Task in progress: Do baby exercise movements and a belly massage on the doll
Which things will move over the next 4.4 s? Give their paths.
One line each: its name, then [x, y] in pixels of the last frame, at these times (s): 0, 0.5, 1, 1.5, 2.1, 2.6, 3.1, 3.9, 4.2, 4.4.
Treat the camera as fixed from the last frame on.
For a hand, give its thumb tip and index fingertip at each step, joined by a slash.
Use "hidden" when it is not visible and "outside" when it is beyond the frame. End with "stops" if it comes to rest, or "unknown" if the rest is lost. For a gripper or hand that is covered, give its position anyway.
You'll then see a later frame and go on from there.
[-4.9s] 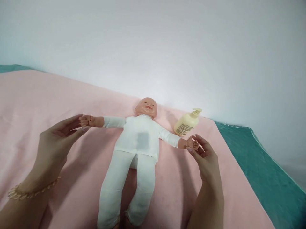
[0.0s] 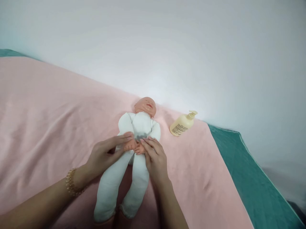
left hand: [126, 145]/[130, 138] [90, 119]/[89, 118] unknown
right hand: [149, 147]/[141, 140] [183, 141]/[185, 138] [180, 140]/[183, 135] [146, 148]/[141, 141] [165, 142]/[170, 136] [182, 142]/[181, 141] [161, 143]/[166, 134] [142, 151]/[138, 141] [179, 138]/[179, 131] [185, 140]/[181, 136]

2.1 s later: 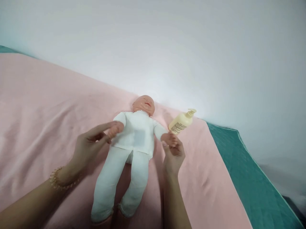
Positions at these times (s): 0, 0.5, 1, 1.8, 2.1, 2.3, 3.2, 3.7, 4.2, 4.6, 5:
left hand: [114, 130]/[114, 123] [86, 120]/[84, 121] [110, 129]/[107, 123] [125, 145]/[127, 137] [86, 115]/[93, 114] [83, 115]/[87, 119] [127, 143]/[134, 140] [126, 144]/[134, 140] [85, 116]/[90, 115] [89, 117]/[88, 118] [116, 133]/[117, 126]
right hand: [163, 140]/[169, 134] [181, 141]/[179, 139] [159, 141]/[165, 133] [141, 149]/[136, 140] [178, 136]/[177, 129] [184, 138]/[180, 135] [145, 146]/[142, 134] [145, 145]/[144, 134] [180, 138]/[181, 134] [181, 139]/[182, 136] [147, 145]/[146, 136]

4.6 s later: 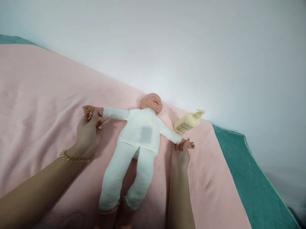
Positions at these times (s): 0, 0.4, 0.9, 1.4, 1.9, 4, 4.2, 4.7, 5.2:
left hand: [99, 111]/[98, 112] [124, 128]/[126, 121] [135, 144]/[141, 133] [127, 133]/[128, 122] [101, 110]/[104, 113] [108, 135]/[107, 130] [108, 135]/[108, 130] [116, 100]/[106, 88] [131, 97]/[130, 104]
right hand: [187, 139]/[187, 137] [153, 143]/[153, 133] [149, 142]/[141, 135] [156, 141]/[156, 131] unknown

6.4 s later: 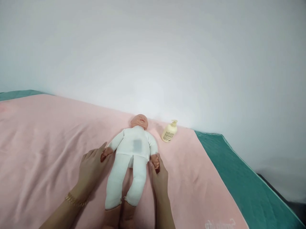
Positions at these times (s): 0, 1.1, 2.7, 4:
left hand: [108, 153]/[107, 144] [128, 116]/[126, 121] unknown
right hand: [152, 161]/[157, 152] [157, 123]/[154, 127] [151, 165]/[152, 154] [153, 124]/[153, 124]

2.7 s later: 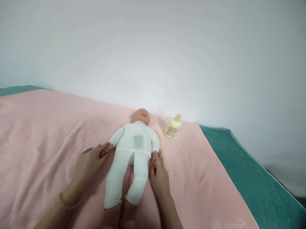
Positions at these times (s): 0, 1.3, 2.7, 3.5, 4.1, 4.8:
right hand: [153, 161]/[154, 150] [155, 119]/[156, 119] [172, 141]/[174, 141] [170, 141]/[172, 142] [173, 140]/[172, 144] [173, 138]/[172, 145]

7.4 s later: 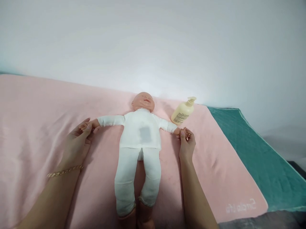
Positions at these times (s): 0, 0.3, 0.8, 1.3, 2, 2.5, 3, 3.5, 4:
baby doll in white outfit: [140, 142] [140, 142] [140, 142] [140, 142] [140, 142] [139, 140] [139, 138] [140, 143] [143, 147]
left hand: [91, 125]/[90, 119] [93, 125]/[92, 121] [87, 126]/[90, 120] [90, 124]/[93, 121] [93, 127]/[89, 119] [72, 156]/[70, 147] outside/[118, 220] outside/[105, 217] [115, 203]/[111, 189]
right hand: [182, 129]/[184, 128] [182, 129]/[183, 134] [185, 129]/[185, 128] [184, 128]/[184, 133] [183, 129]/[185, 128] [185, 129]/[184, 129] [183, 128]/[184, 129] [185, 127]/[183, 128] [170, 118]/[168, 110]

